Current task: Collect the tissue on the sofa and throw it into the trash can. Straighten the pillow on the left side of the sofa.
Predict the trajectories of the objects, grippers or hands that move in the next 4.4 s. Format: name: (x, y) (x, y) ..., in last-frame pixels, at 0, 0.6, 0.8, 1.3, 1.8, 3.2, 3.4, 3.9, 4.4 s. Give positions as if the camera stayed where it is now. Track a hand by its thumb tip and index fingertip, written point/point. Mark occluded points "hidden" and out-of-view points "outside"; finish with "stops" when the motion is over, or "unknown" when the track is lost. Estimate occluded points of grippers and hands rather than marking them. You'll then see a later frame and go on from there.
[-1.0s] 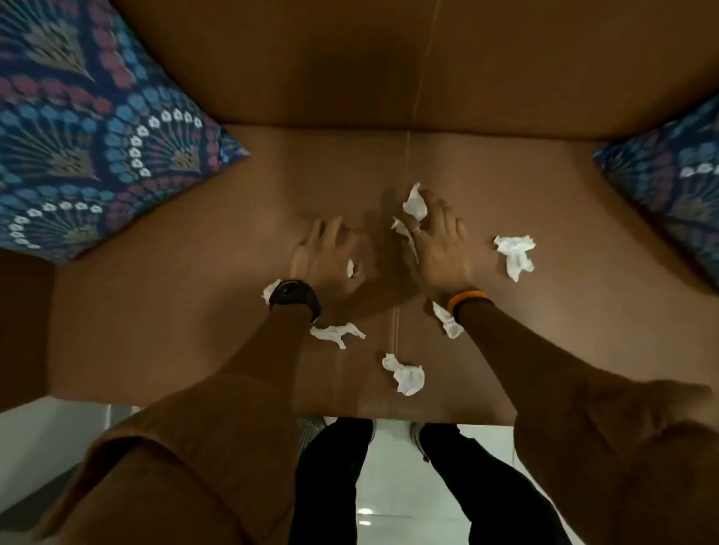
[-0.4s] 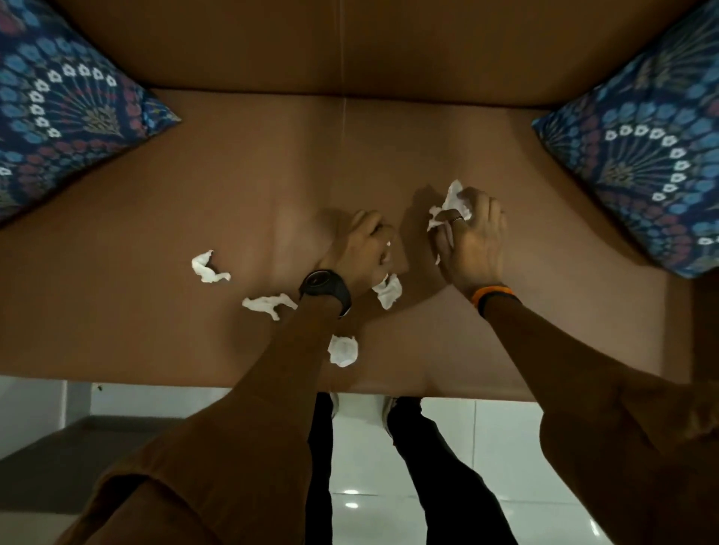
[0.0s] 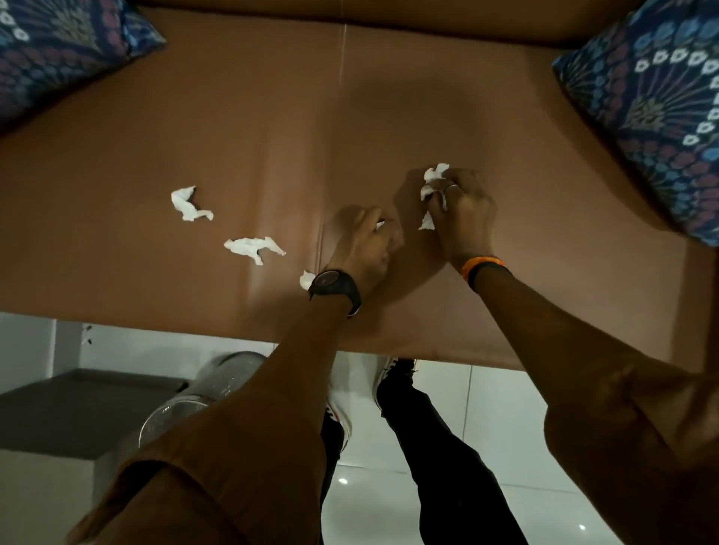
crumpled white tissue: (435, 174) (190, 364) (169, 426) (170, 436) hidden hidden hidden hidden hidden
crumpled white tissue: (380, 225) (155, 389) (160, 436) hidden hidden hidden hidden hidden hidden
crumpled white tissue: (428, 221) (196, 398) hidden hidden hidden hidden hidden hidden hidden
blue patterned pillow: (51, 51) (51, 51) (51, 51) (51, 51) (51, 51) (51, 51) (51, 51) (51, 51) outside
left hand: (372, 248)/(387, 244) (159, 396)/(170, 381) (162, 442)/(166, 427) (192, 434)/(166, 415) (207, 301)/(190, 275) (204, 445)/(170, 431) (167, 455)/(123, 445) (5, 248)/outside outside
right hand: (441, 194)/(440, 191) (201, 383)/(197, 369) (186, 438)/(182, 431) (181, 434)/(177, 418) (287, 300)/(278, 297) (199, 447)/(183, 421) (162, 465)/(142, 440) (6, 243)/outside outside

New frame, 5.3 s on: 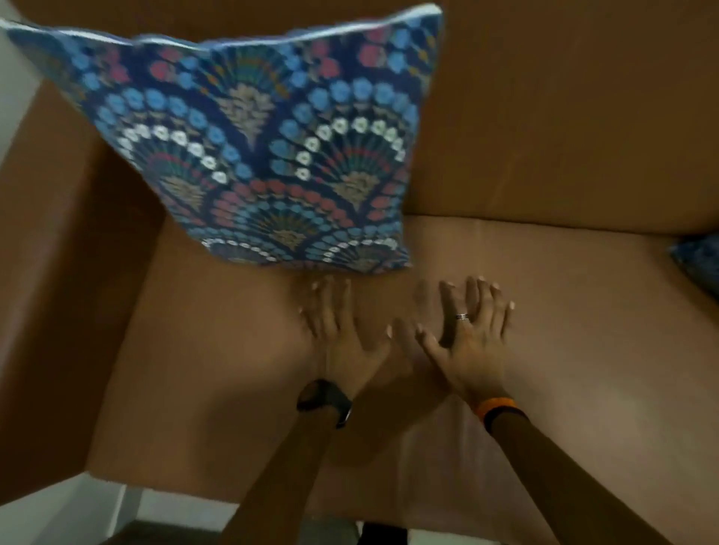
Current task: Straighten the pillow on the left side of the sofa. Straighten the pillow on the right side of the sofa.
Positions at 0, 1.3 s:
blue patterned pillow: (701, 261) outside
left hand: (392, 327)/(345, 280) outside/(662, 208)
right hand: (419, 324)/(449, 284) outside

